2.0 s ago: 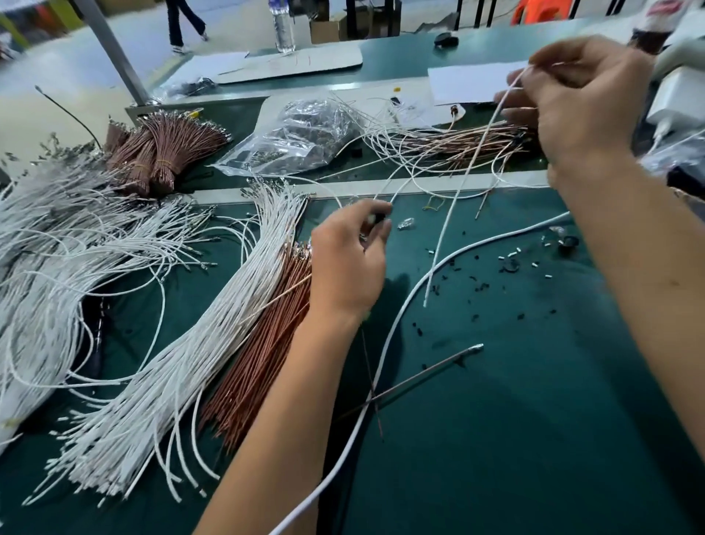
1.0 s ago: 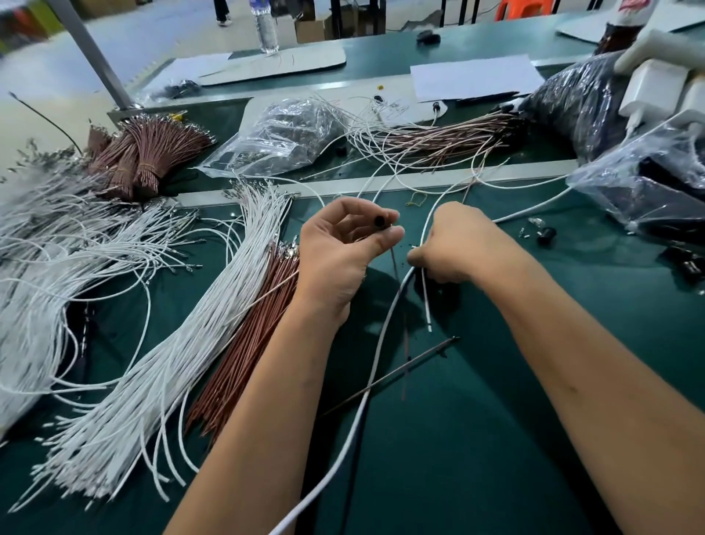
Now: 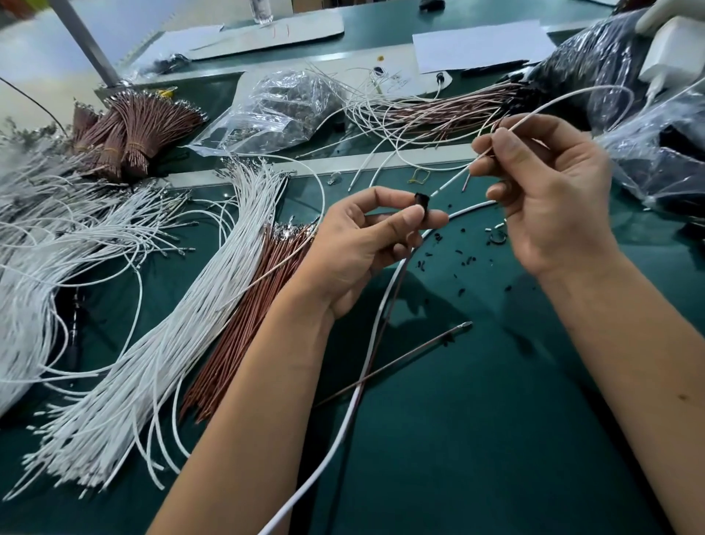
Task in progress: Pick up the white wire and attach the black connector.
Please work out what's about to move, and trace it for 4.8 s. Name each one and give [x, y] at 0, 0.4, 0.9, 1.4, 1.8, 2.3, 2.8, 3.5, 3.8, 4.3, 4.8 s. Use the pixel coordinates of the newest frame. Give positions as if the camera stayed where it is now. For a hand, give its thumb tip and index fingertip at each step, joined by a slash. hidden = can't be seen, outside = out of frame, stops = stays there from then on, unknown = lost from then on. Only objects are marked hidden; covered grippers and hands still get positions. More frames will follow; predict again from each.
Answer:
thin white wire: [533, 113] [525, 120] [530, 125] [516, 126] [498, 149] [455, 149] [405, 166] [399, 166] [400, 213] [412, 267] [430, 324]
small black connector: [421, 202] [425, 207] [425, 206] [425, 207] [427, 211] [421, 213] [401, 197] [396, 189] [388, 176] [396, 192] [400, 196]
thin brown wire: [386, 317] [373, 330] [372, 328] [370, 326] [374, 335] [400, 346] [441, 325] [441, 315] [446, 308] [443, 318] [447, 324]
left hand: [420, 215]/[414, 207] [422, 224]/[425, 212] [422, 222]/[427, 207] [423, 222]/[428, 209] [425, 228]/[423, 217] [424, 227]/[412, 208] [413, 209]/[397, 197] [413, 200]/[396, 192] [400, 192]/[387, 179] [411, 205]/[394, 195] [413, 207]/[399, 197]
right hand: [494, 134]/[502, 130] [487, 145]/[493, 141] [493, 143]/[497, 143] [462, 162]/[469, 160] [429, 199]/[439, 192] [417, 186]/[404, 194] [407, 247]/[408, 212] [404, 244]/[406, 239] [410, 283]/[421, 281] [398, 256]/[397, 269] [404, 265]/[409, 279]

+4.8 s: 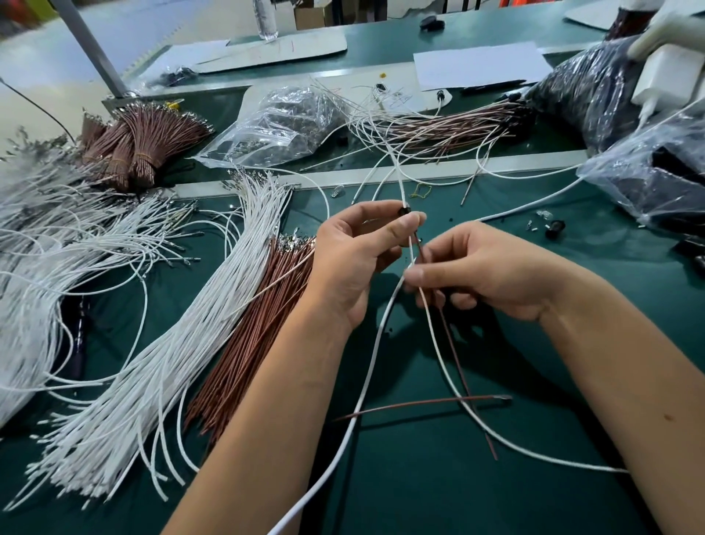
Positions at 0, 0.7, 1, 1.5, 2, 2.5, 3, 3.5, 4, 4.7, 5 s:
thin white wire: [433, 336] [410, 385] [418, 387] [432, 385] [485, 375] [480, 379] [480, 383] [475, 380] [476, 381] [484, 381] [486, 381]
small black connector: [404, 211] [404, 212] [406, 211] [400, 215] [400, 212] [392, 206] [386, 200] [389, 202] [388, 202] [397, 196] [399, 198]
thin brown wire: [449, 336] [429, 349] [432, 337] [446, 341] [447, 357] [432, 325] [432, 332] [430, 326] [427, 321] [423, 302] [424, 300]
left hand: [417, 222]/[403, 212] [412, 225]/[403, 216] [420, 226]/[405, 214] [412, 229]/[394, 216] [412, 221]/[397, 210] [404, 219]/[395, 207] [395, 213]/[387, 202] [392, 216]/[393, 202] [388, 213]/[389, 199] [399, 223]/[396, 195] [401, 224]/[397, 195]
right hand: [408, 278]/[412, 291] [397, 291]/[402, 295] [405, 249]/[410, 259] [394, 257]/[410, 260] [411, 247]/[408, 257] [411, 248]/[406, 258] [406, 252]/[400, 258] [405, 253]/[401, 258] [405, 258]/[401, 261] [408, 245]/[405, 244] [409, 242]/[406, 242]

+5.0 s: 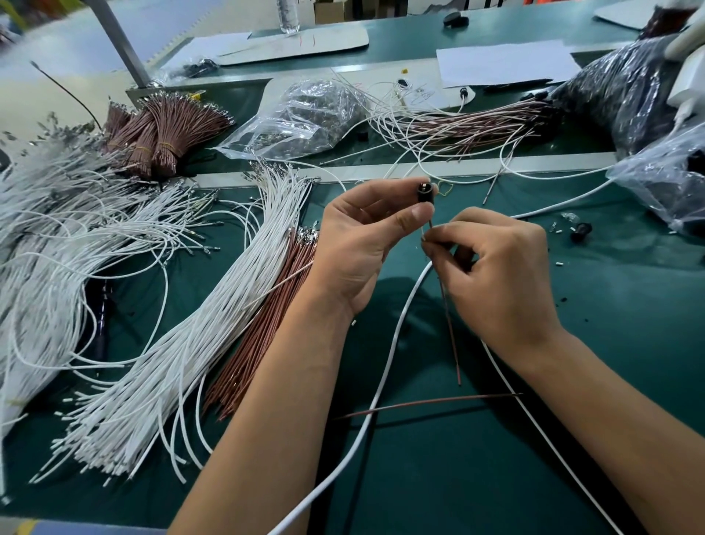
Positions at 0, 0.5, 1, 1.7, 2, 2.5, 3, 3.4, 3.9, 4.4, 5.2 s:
small black connector: [425, 193] [432, 199] [432, 200] [453, 207] [451, 210] [455, 209] [456, 207] [454, 209] [455, 207] stops
thin brown wire: [445, 298] [447, 297] [447, 301] [430, 308] [431, 300] [427, 298] [427, 296] [428, 299] [427, 296] [431, 290] [428, 288]
left hand: [426, 220]/[424, 191] [435, 225]/[434, 193] [432, 230]/[435, 199] [450, 233]/[449, 196] [450, 239]/[447, 213] [445, 228]/[442, 212] [452, 227]/[439, 222] [448, 226]/[436, 224] [447, 230]/[437, 227] [447, 228]/[441, 225] [450, 215]/[443, 223]
right hand: [431, 239]/[428, 239] [431, 240]/[430, 240] [439, 221]/[440, 208] [439, 227]/[455, 209] [438, 222]/[449, 205] [444, 219]/[456, 203] [443, 218]/[459, 199] [443, 220]/[456, 202] [444, 220]/[459, 202] [446, 216]/[464, 202] [449, 212]/[464, 197]

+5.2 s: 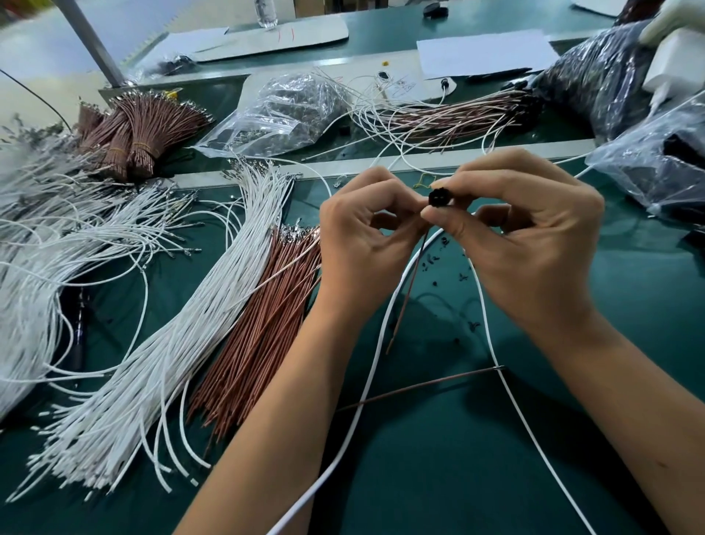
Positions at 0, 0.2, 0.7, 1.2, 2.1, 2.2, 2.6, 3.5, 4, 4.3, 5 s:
thin white wire: [499, 372] [500, 372] [472, 387] [465, 384] [462, 393] [462, 393] [458, 390] [434, 389] [423, 392] [406, 391] [399, 389]
small black connector: [439, 197] [442, 198] [452, 203] [454, 207] [438, 216] [440, 218] [432, 215] [440, 224] [444, 232] stops
thin brown wire: [411, 281] [412, 281] [401, 308] [402, 305] [414, 335] [412, 336] [395, 328] [390, 330] [389, 341] [389, 342] [381, 341]
tiny component with metal leads: hidden hidden hidden hidden hidden hidden [473, 192] [452, 215] [450, 226] stops
left hand: [431, 207]/[425, 216] [432, 206]/[423, 222] [445, 227]/[446, 235] [448, 232]/[445, 239] [447, 230]/[433, 224] [448, 233]/[433, 226] [437, 229]/[428, 221] [444, 240]/[440, 222] [445, 247]/[445, 231] [445, 254]/[441, 237] [445, 248]/[442, 235]
right hand: [428, 204]/[442, 189] [429, 203]/[445, 188] [454, 192]/[452, 201] [462, 192]/[455, 204] [547, 208]/[546, 191] [549, 209]/[541, 191] [491, 188]/[476, 184] [450, 214]/[453, 203] [449, 235]/[451, 229] stops

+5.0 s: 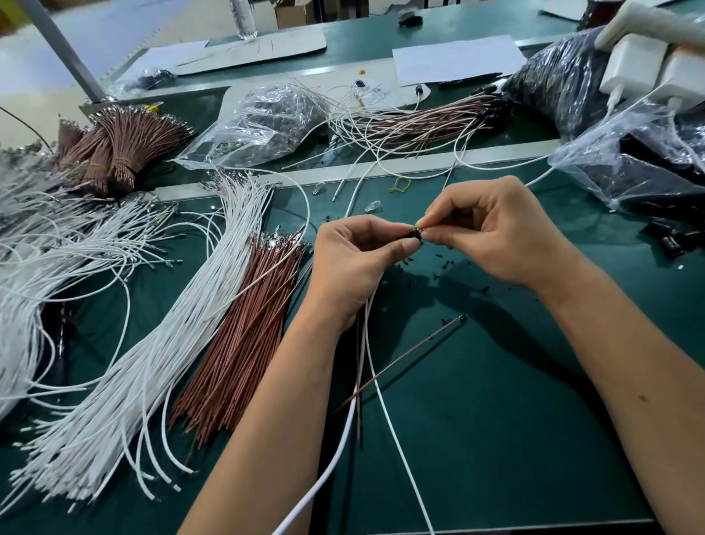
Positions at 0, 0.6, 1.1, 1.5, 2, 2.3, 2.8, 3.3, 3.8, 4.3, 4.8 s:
thin white wire: [378, 387] [378, 384] [378, 385] [375, 385] [378, 386] [375, 388] [376, 383] [376, 377] [379, 377] [379, 371] [381, 371]
small black connector: [414, 235] [411, 225] [410, 225] [408, 227] [409, 222] [406, 224] [406, 216] [413, 215] [412, 212] [410, 203] [416, 209]
thin brown wire: [359, 342] [360, 331] [360, 332] [362, 336] [367, 336] [366, 338] [370, 338] [366, 336] [372, 347] [368, 344] [373, 327]
tiny component with metal leads: [419, 228] [416, 222] [415, 218] [413, 220] hidden hidden hidden hidden [415, 201] [414, 196] [420, 199]
left hand: [417, 249]/[412, 237] [412, 244]/[403, 227] [413, 240]/[403, 230] [415, 243]/[400, 234] [412, 239]/[400, 230] [410, 239]/[401, 229] [407, 230]/[401, 224] [412, 234]/[405, 221] [409, 224]/[405, 216] [403, 216]/[402, 211] [420, 229]/[411, 218]
right hand: [420, 239]/[420, 230] [418, 214]/[414, 221] [418, 211]/[415, 218] [413, 212]/[412, 222] [414, 208]/[414, 221] [408, 213]/[410, 224] [412, 202]/[407, 219] [417, 201]/[418, 210] [420, 200]/[415, 210] [414, 210]/[410, 189] [418, 211]/[414, 198]

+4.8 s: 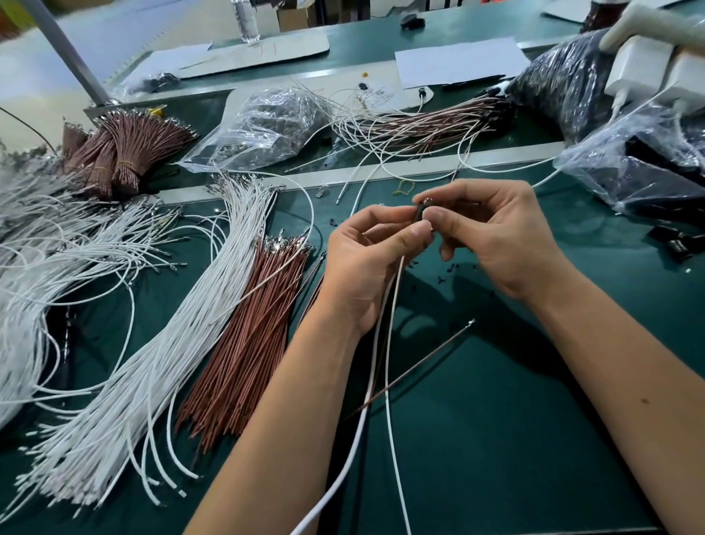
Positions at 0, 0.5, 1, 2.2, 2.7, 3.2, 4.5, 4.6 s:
thin white wire: [387, 375] [376, 385] [374, 388] [380, 388] [377, 389] [395, 364] [400, 353] [399, 346]
small black connector: [422, 212] [418, 222] [419, 222] [432, 222] [428, 228] [444, 200] [455, 176] [467, 163]
thin brown wire: [379, 331] [381, 330] [380, 338] [378, 361] [373, 367] hidden [394, 325] [395, 313]
tiny component with metal leads: [426, 202] [423, 213] hidden [436, 213] hidden hidden [467, 155] [476, 139]
left hand: [426, 233]/[417, 222] [422, 242]/[414, 231] [426, 239]/[415, 231] [435, 238]/[428, 237] [433, 244]/[426, 244] [441, 237]/[430, 237] [438, 236]/[438, 245] [444, 232]/[443, 241]
right hand: [424, 214]/[420, 201] [422, 221]/[419, 208] [428, 213]/[418, 205] [436, 195]/[426, 218] [430, 208]/[429, 224] [453, 181]/[446, 182] [435, 187]/[474, 148] [449, 170]/[490, 138]

